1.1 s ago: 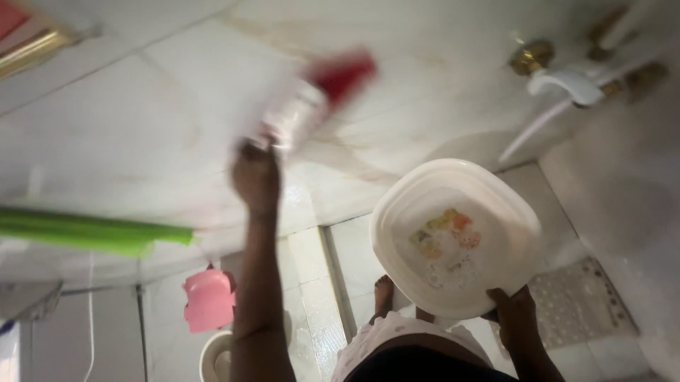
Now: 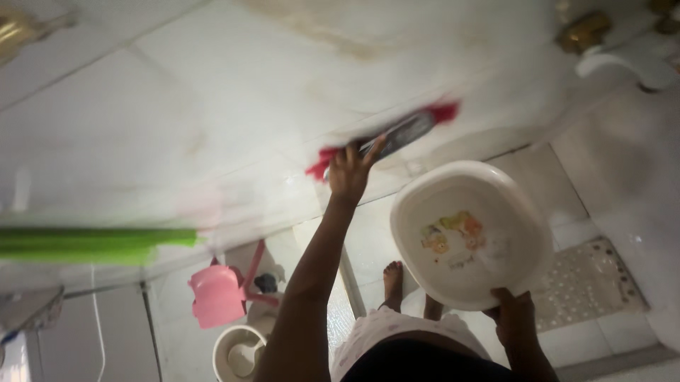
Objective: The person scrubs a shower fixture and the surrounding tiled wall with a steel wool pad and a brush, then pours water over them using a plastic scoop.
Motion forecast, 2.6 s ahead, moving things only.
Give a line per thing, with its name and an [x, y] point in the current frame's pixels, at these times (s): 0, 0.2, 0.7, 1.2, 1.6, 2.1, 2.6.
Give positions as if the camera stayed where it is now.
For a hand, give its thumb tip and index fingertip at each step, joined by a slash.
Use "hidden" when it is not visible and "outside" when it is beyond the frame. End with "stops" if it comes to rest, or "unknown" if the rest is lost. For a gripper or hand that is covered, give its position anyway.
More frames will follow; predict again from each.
red-bristled scrub brush: [385, 138] [391, 173] [455, 248] [451, 118] [353, 177] [426, 148] [478, 129]
white plastic basin with printed picture: [471, 236] [474, 229] [473, 236] [458, 243] [463, 249] [483, 248] [483, 249]
left hand: [356, 152]/[375, 134] [374, 184]/[378, 162] [437, 235]/[435, 216] [428, 151]/[444, 138] [367, 177]/[379, 171] [430, 168]/[437, 149] [469, 157]/[485, 149]
right hand: [494, 291]/[500, 281] [497, 288]/[507, 277] [496, 291]/[503, 277] [487, 294]/[496, 284] [489, 298]/[496, 288] [502, 303]/[508, 291] [491, 308]/[500, 300]

